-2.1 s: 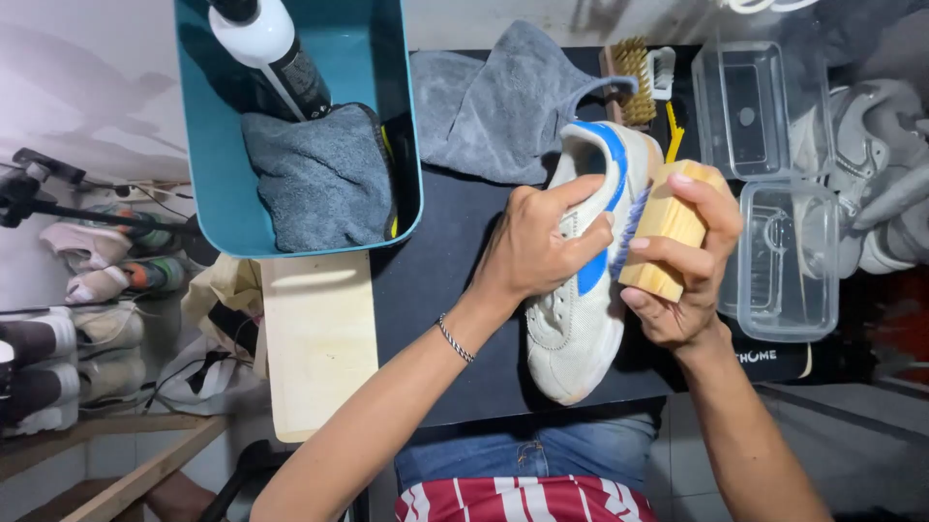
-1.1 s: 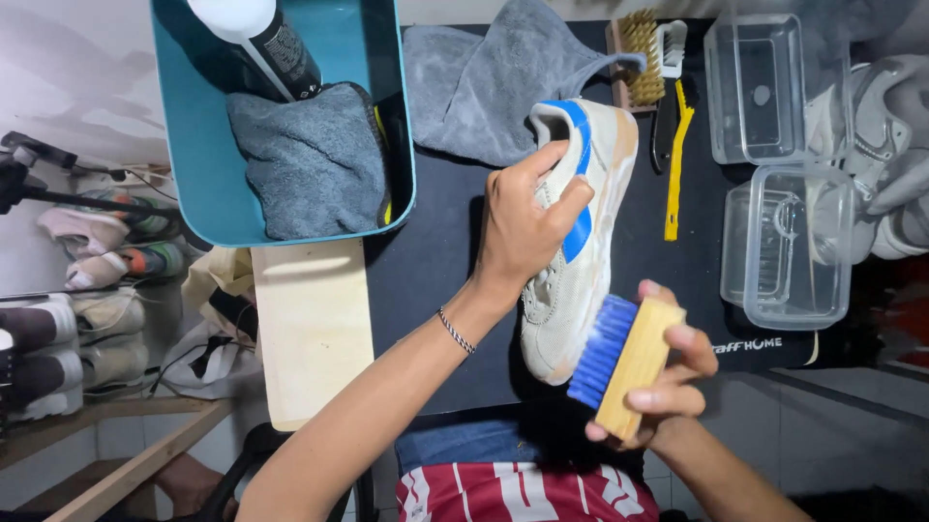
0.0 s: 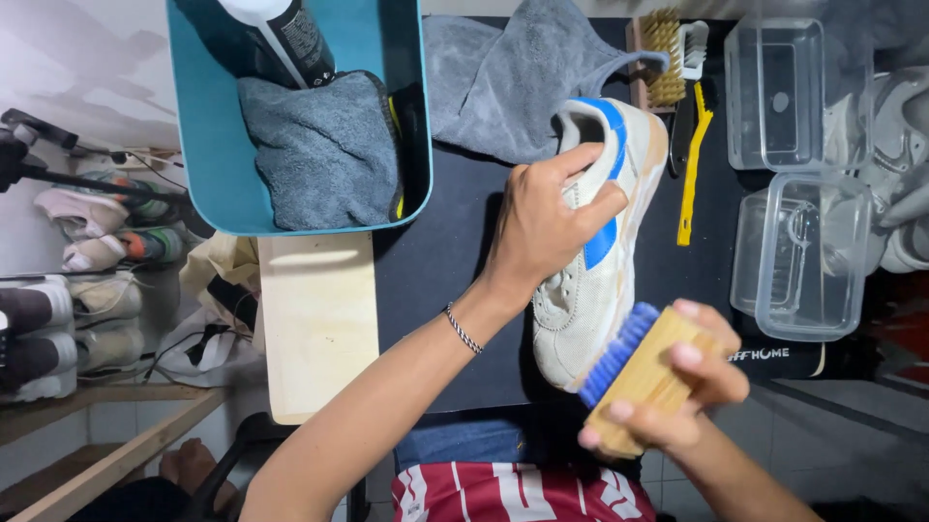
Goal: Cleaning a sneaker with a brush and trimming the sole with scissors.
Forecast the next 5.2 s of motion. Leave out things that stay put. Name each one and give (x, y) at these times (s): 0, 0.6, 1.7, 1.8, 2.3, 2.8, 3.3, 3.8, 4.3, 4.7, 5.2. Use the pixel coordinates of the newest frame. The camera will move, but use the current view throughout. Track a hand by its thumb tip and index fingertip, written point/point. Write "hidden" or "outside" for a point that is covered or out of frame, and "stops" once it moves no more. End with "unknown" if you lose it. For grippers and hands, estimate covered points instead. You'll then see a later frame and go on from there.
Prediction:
white sneaker with blue swoosh: (595, 244) (597, 241) (595, 248) (594, 248) (596, 251) (609, 257) (623, 265) (661, 256) (684, 247) (707, 240) (765, 218)
wooden brush with blue bristles: (644, 378) (585, 419) (642, 364) (669, 270) (679, 270) (682, 250) (699, 342) (827, 380) (865, 380) (876, 343) (841, 405)
left hand: (608, 188)/(569, 198) (612, 193)/(583, 202) (596, 184)/(578, 190) (601, 181)/(594, 182) (605, 184)/(593, 185) (650, 193)/(613, 192) (664, 240)/(605, 232) (654, 178)/(592, 211) (696, 150)/(639, 162) (732, 428)/(737, 268) (836, 336)/(854, 244)
right hand: (596, 435)/(621, 404) (520, 445)/(532, 452) (630, 439)/(655, 390) (663, 341)/(671, 272) (670, 349)/(656, 278) (668, 304)/(666, 247) (679, 414)/(716, 358) (847, 467)/(860, 400) (817, 440)/(888, 419) (835, 417)/(883, 383) (701, 396)/(815, 455)

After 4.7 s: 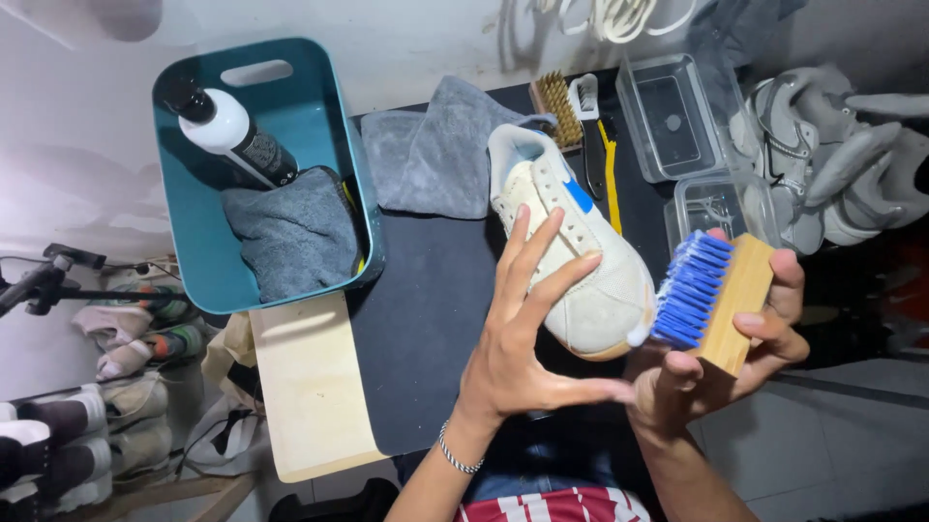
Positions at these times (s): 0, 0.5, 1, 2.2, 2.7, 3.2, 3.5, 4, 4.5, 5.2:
white sneaker with blue swoosh: (572, 244) (612, 218) (617, 213) (632, 224) (625, 229) (621, 224) stops
wooden brush with blue bristles: (714, 300) (713, 359) (802, 289) (733, 359) (801, 267) (768, 299) (773, 271) (786, 275) (792, 281) (734, 325)
left hand: (632, 396)/(594, 261) (692, 301)/(683, 225) (661, 277)/(682, 208) (634, 303)/(702, 233) (623, 308)/(698, 247) (665, 295)/(700, 253) (641, 301)/(704, 257) (605, 337)/(695, 255) (633, 314)/(681, 252) (637, 306)/(694, 280)
right hand: (688, 365)/(738, 333) (608, 375)/(694, 404) (716, 338)/(792, 321) (645, 405)/(687, 364) (762, 277)/(778, 247) (724, 332)/(745, 295) (774, 272)/(753, 248) (764, 295)/(769, 263) (794, 308)/(782, 269) (681, 385)/(699, 328)

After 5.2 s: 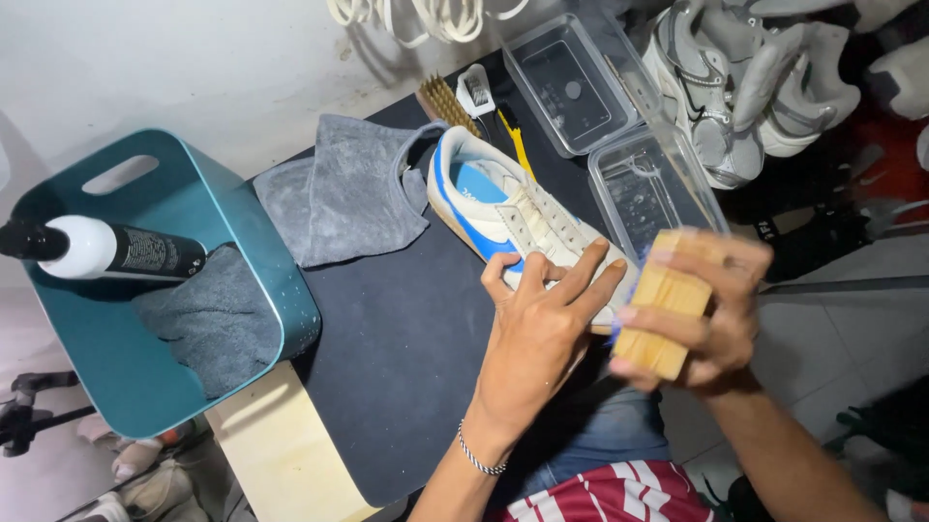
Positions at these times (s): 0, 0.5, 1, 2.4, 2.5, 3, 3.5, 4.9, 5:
white sneaker with blue swoosh: (528, 229) (525, 225) (521, 228) (525, 248) (522, 250) (512, 256) (514, 251) (510, 255) (494, 256)
wooden brush with blue bristles: (662, 306) (669, 303) (683, 248) (646, 248) (665, 280) (638, 253) (634, 246) (651, 261) (649, 257)
left hand: (570, 304)/(616, 265) (574, 302)/(614, 261) (557, 326)/(610, 261) (553, 336)/(608, 277) (547, 340)/(608, 278) (546, 334)/(597, 286) (544, 332)/(598, 280) (526, 347)/(561, 319) (515, 342)/(533, 319)
right hand: (625, 381)/(629, 316) (643, 367)/(634, 307) (670, 297)/(676, 242) (661, 253)/(633, 234) (660, 309)/(648, 270) (685, 262)/(638, 234) (674, 251)/(644, 234) (726, 272)/(677, 245) (742, 242)/(667, 232)

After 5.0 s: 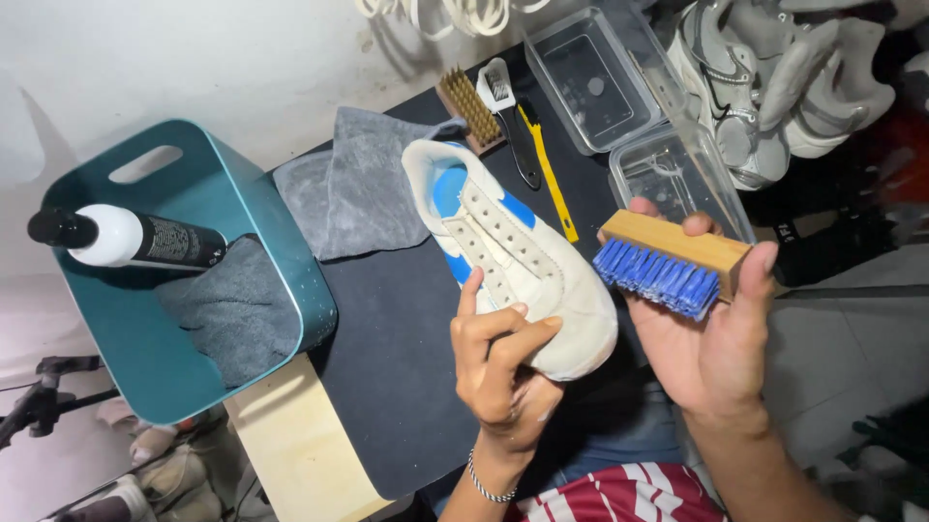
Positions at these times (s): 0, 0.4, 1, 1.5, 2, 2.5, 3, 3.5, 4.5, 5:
white sneaker with blue swoosh: (511, 258) (470, 286) (468, 311) (463, 341) (455, 352) (450, 354) (475, 374) (464, 382) (424, 334) (416, 337)
wooden brush with blue bristles: (669, 261) (578, 413) (535, 321) (523, 240) (501, 215) (505, 218) (518, 221) (507, 224) (501, 225) (524, 222)
left hand: (531, 344)/(550, 322) (533, 378)/(494, 367) (492, 394)/(462, 391) (485, 428)/(455, 442) (470, 436)/(434, 453) (439, 329)/(400, 274) (509, 344)/(463, 357) (483, 350)/(440, 364) (401, 254)/(402, 235) (380, 249)/(396, 230)
right hand: (766, 248)/(688, 236) (593, 516)/(595, 458) (569, 386)/(548, 326) (550, 256)/(519, 221) (512, 205)/(480, 183) (524, 214)/(491, 186) (547, 208)/(503, 195) (532, 201)/(482, 222) (518, 242)/(503, 214) (564, 235)/(551, 223)

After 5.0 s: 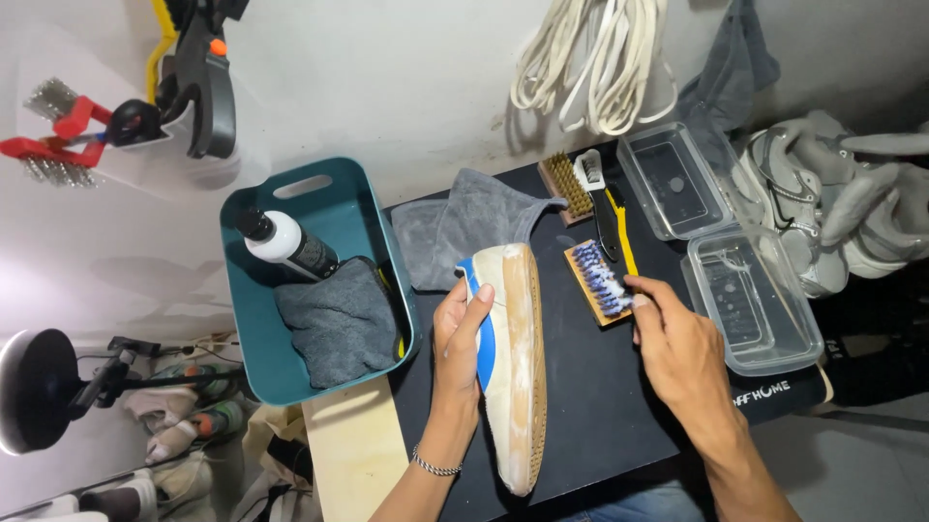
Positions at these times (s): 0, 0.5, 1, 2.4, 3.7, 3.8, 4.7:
white sneaker with blue swoosh: (508, 362) (505, 366) (507, 369) (522, 370) (536, 340) (536, 339) (510, 334)
wooden brush with blue bristles: (599, 281) (610, 257) (605, 237) stops
light grey microfiber cloth with loop: (464, 225) (464, 225) (464, 225) (495, 237) (596, 234) (597, 238) (515, 249)
left hand: (493, 280)/(504, 266) (490, 281)/(502, 270) (491, 293)/(504, 280) (498, 286)/(507, 288) (526, 305)/(492, 345) (529, 312)/(496, 348) (484, 251)/(493, 270)
right hand: (641, 298)/(625, 286) (595, 286)/(636, 244) (568, 265)/(560, 247) (548, 279)/(531, 265) (600, 278)/(565, 237) (609, 282)/(568, 245) (519, 286)/(536, 295)

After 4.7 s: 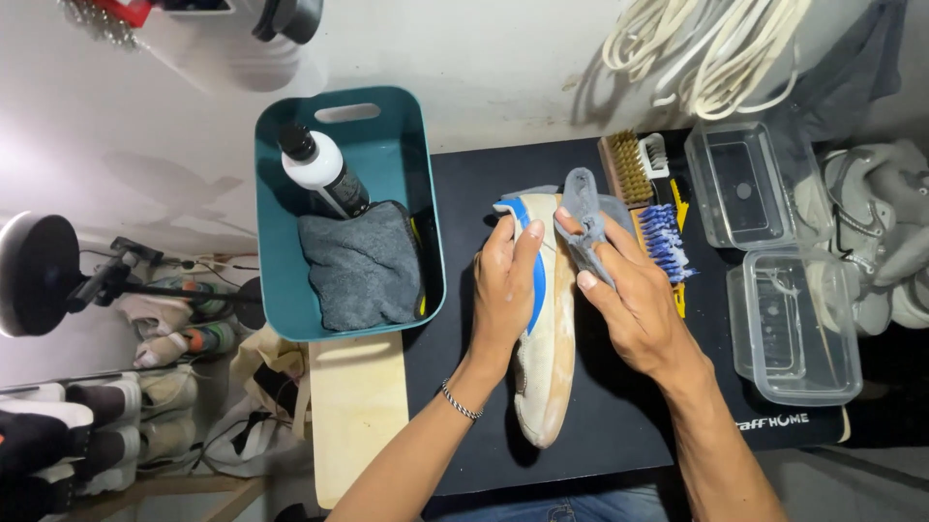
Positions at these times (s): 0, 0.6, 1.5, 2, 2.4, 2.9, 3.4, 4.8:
white sneaker with blue swoosh: (543, 319) (538, 315) (544, 314) (534, 315) (537, 307) (533, 305) (534, 287) (538, 297)
light grey microfiber cloth with loop: (585, 232) (581, 288) (615, 274) (578, 307) (564, 356) (658, 322) (572, 337) (639, 368)
left hand: (535, 227)/(537, 249) (526, 228)/(510, 267) (545, 245)/(536, 264) (530, 237)/(503, 268) (531, 240)/(504, 268) (540, 246)/(500, 270) (539, 237)/(518, 261) (531, 243)/(500, 231)
right hand: (575, 272)/(587, 284) (590, 362)/(560, 308) (626, 289)/(625, 249) (607, 376)/(571, 331) (609, 445)/(598, 453) (737, 365)/(725, 298) (607, 428)/(600, 423) (592, 417)/(610, 392)

